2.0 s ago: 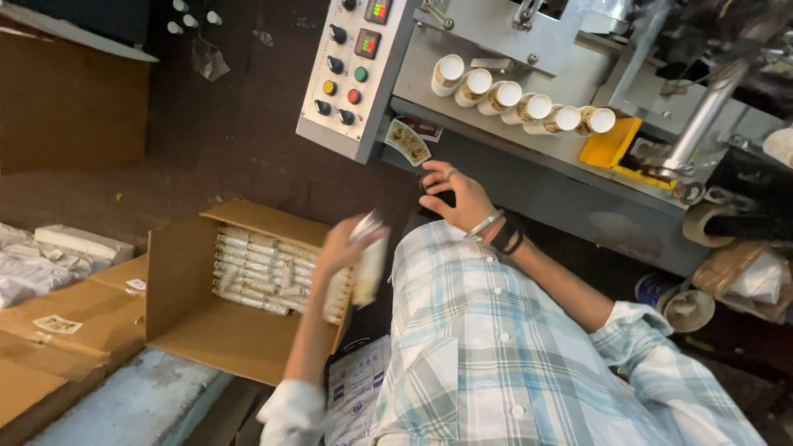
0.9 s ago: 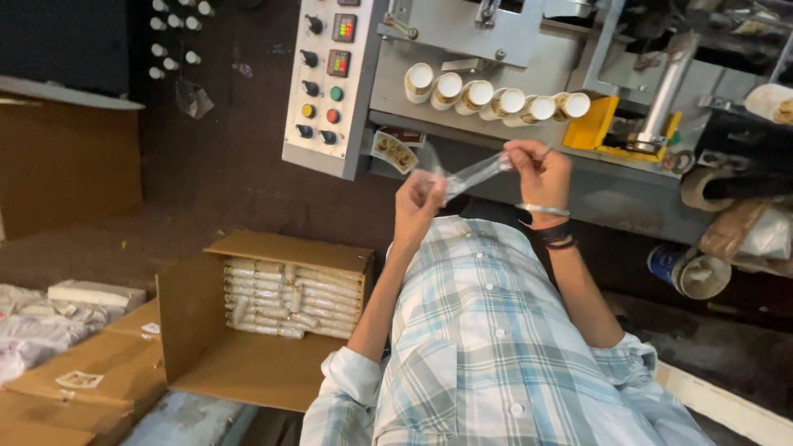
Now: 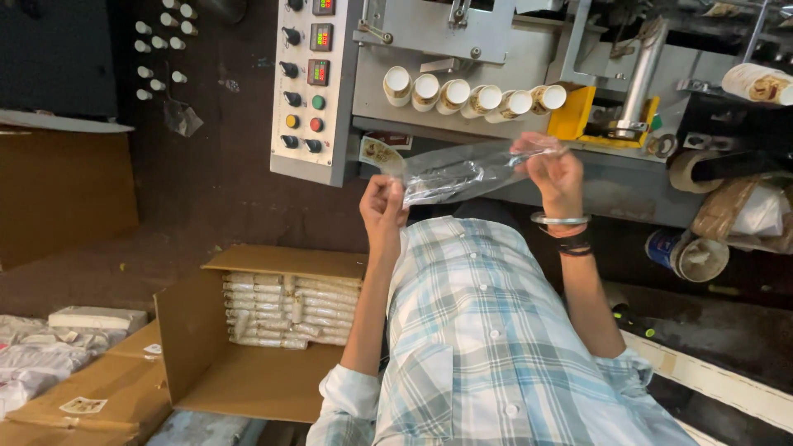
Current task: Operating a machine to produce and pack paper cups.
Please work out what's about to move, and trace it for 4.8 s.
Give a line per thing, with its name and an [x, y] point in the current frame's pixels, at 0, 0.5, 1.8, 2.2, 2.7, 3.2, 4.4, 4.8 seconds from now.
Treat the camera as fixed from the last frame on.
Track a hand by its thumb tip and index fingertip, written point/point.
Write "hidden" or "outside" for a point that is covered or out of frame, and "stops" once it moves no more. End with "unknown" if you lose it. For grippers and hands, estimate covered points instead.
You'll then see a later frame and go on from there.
short stack of paper cups: [546, 99] [546, 99] [546, 99] [485, 153] [442, 249] [379, 262] hidden hidden
clear plastic sleeve: [468, 173] [432, 204] [546, 162] [497, 147] [446, 233] [387, 251] hidden hidden
clear plastic sleeve: hidden hidden hidden hidden hidden hidden [445, 173] [455, 199]
left hand: [398, 184]/[396, 190] [498, 187]/[501, 189] [506, 129]/[509, 123] [461, 154]/[464, 153] [458, 181]/[462, 181] [392, 208]/[399, 198] [416, 158]/[431, 163] [444, 169]/[451, 176]
right hand: [530, 156]/[524, 139] [500, 172]/[488, 170] [537, 92]/[534, 86] [487, 144]/[489, 134] [468, 192]/[454, 212] [380, 217]/[374, 201] [468, 150]/[458, 157] [486, 152]/[475, 168]

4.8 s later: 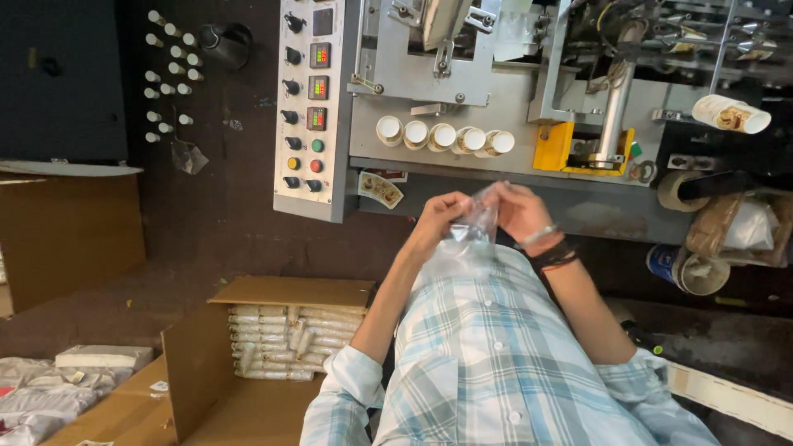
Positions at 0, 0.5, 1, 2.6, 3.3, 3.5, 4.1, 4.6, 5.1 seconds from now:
clear plastic sleeve: [472, 229] [478, 260] [466, 180] hidden hidden hidden hidden hidden hidden
clear plastic sleeve: hidden hidden hidden hidden hidden hidden [789, 201] [730, 215] [781, 217]
left hand: [460, 201]/[467, 207] [481, 251]/[481, 249] [481, 157]/[482, 148] unknown
right hand: [500, 184]/[490, 198] [493, 245]/[493, 249] [506, 119]/[504, 117] [717, 215]/[724, 211] [745, 223]/[751, 225] [756, 222]/[758, 223] outside [742, 230]/[744, 233] outside

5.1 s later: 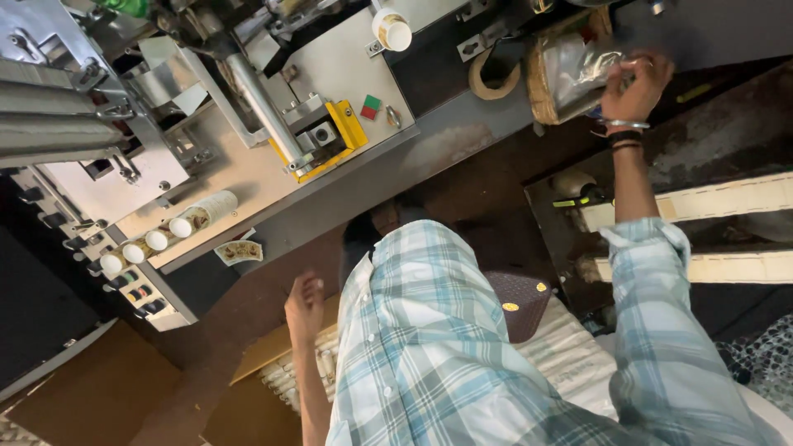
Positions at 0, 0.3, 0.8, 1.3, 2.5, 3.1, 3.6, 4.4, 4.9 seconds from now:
short stack of paper cups: [203, 213] [203, 213] [203, 213] [203, 213] [203, 213] [203, 213] [203, 213] [203, 213] [249, 182]
clear plastic sleeve: [595, 72] [504, 128] [355, 203] [247, 234] [191, 269] [233, 299] [257, 275] [251, 222] [261, 182]
left hand: [316, 286]/[313, 274] [349, 239]/[345, 227] [309, 247]/[355, 214] [246, 243]/[246, 215] [217, 294]/[192, 272] [212, 257]/[224, 245] [227, 266]/[235, 260] [215, 223]/[220, 221] [255, 196]/[260, 196]
right hand: [617, 66]/[622, 69] [510, 125]/[517, 127] [360, 221]/[364, 210] [280, 272]/[277, 250] [211, 230]/[215, 219] [209, 249]/[212, 239] [259, 239]/[265, 246] [205, 197]/[197, 194] [262, 172]/[247, 166]

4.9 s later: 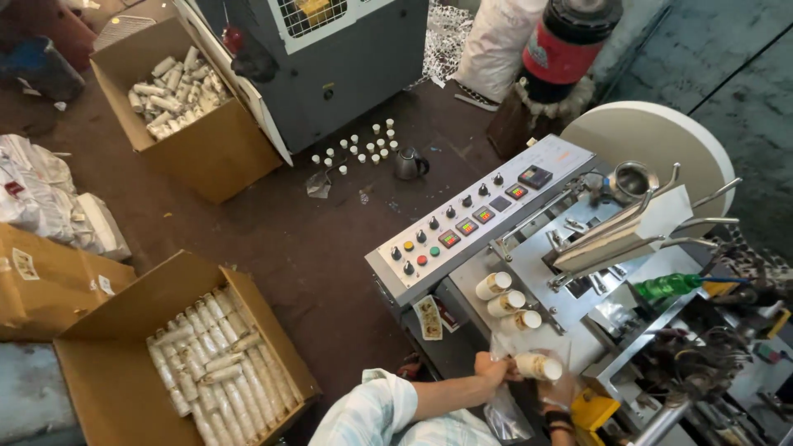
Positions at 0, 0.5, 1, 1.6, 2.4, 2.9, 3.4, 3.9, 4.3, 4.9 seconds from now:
short stack of paper cups: [537, 367] [498, 368] [454, 370] hidden hidden hidden hidden hidden hidden hidden
short stack of paper cups: [522, 322] [522, 322] [522, 322] [522, 322] [522, 322] [522, 322] [522, 322] [522, 322] [464, 375] [445, 392]
clear plastic sleeve: [527, 368] [494, 368] [457, 368] hidden hidden hidden hidden hidden hidden hidden
clear plastic sleeve: hidden hidden hidden [467, 352] [521, 389] [481, 354] [501, 429] [558, 345] [468, 375] [449, 386]
left hand: [513, 361]/[513, 366] [506, 388]/[506, 392] [488, 348]/[490, 352] [455, 365]/[451, 323] [495, 347]/[500, 361] [507, 369]/[505, 374] [488, 420]/[496, 415] [521, 319]/[523, 321] [491, 364]/[494, 368] [473, 358]/[473, 360]
right hand: [535, 367]/[536, 353] [521, 344]/[516, 344] [491, 344]/[485, 336] [482, 363]/[480, 356] [553, 379]/[543, 375] [545, 377]/[532, 384] [492, 436]/[487, 420] [548, 319]/[558, 316] [509, 362]/[489, 362] [487, 359]/[481, 348]

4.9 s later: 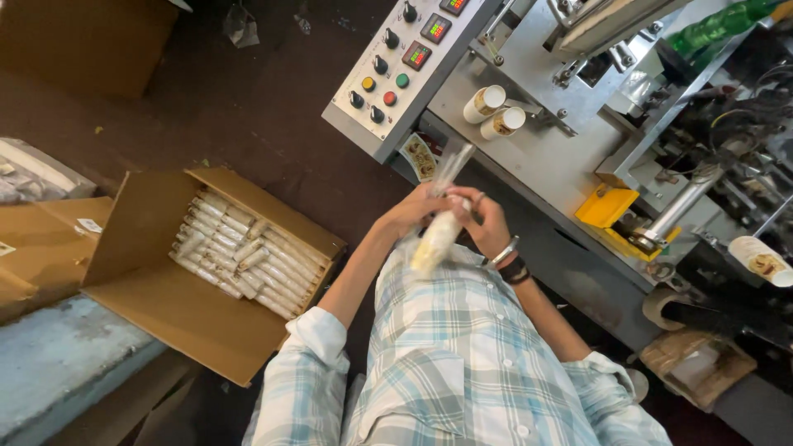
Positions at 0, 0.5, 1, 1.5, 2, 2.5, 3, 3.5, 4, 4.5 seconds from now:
short stack of paper cups: [503, 123] [503, 123] [503, 123] [503, 123] [503, 123] [503, 123] [503, 123] [482, 157] [435, 208] [335, 252]
clear plastic sleeve: hidden [289, 264] [489, 169] [507, 197] [480, 227] [476, 212] [473, 190] [479, 162] [438, 205] [336, 249]
clear plastic sleeve: hidden hidden hidden hidden hidden hidden hidden [447, 137] [402, 170] [356, 205]
left hand: [455, 202]/[457, 201] [301, 270]/[293, 258] [478, 200]/[471, 162] [489, 202]/[485, 196] [498, 183]/[506, 183] [486, 184]/[482, 194] [478, 177]/[479, 182] [465, 152]/[469, 153] [461, 181]/[463, 183] [363, 224]/[352, 229]
right hand: [469, 198]/[462, 188] [449, 206]/[447, 195] [492, 189]/[489, 191] [552, 187]/[544, 193] [530, 181]/[521, 169] [527, 187]/[508, 198] [509, 181]/[501, 187] [499, 139]/[501, 133] [483, 184]/[467, 197] [455, 228]/[457, 208]

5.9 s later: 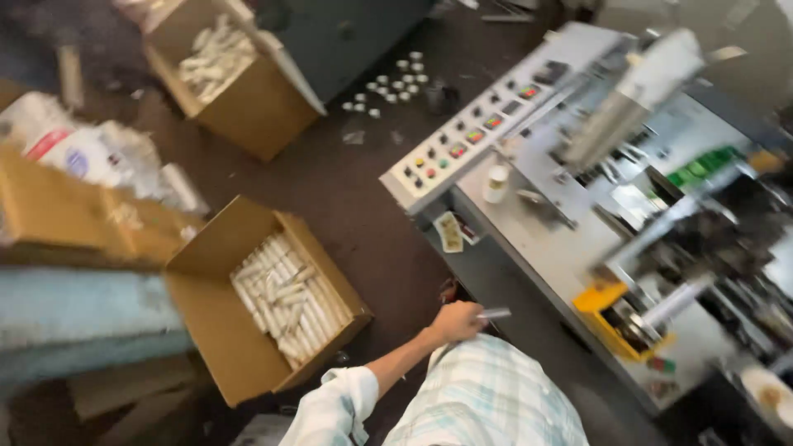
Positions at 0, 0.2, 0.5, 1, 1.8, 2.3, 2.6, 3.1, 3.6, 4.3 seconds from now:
tall stack of paper cups: hidden hidden [578, 294] [549, 243] [498, 218] [538, 188] [522, 179] [511, 161] stops
short stack of paper cups: hidden hidden hidden hidden hidden [447, 211] [433, 202] [442, 201] [492, 211] [530, 187]
clear plastic sleeve: [493, 315] [496, 293] [484, 288] [461, 201] hidden hidden hidden [429, 187] [446, 227] [441, 185]
left hand: [482, 320]/[476, 316] [492, 308]/[486, 305] [523, 251]/[541, 217] [470, 221]/[479, 205] [453, 246]/[480, 219] [443, 218]/[460, 198] [431, 209]/[442, 191] [437, 201]/[449, 195] [461, 199]/[478, 218] [433, 188]/[451, 199]
right hand: [726, 322]/[743, 297] [663, 358]/[674, 330] [523, 329]/[544, 298] [629, 276]/[628, 263] [515, 228]/[519, 221] [506, 197]/[530, 194] [507, 188]/[532, 180] [503, 178]/[545, 167] [474, 208]/[502, 198] [516, 194]/[547, 183]

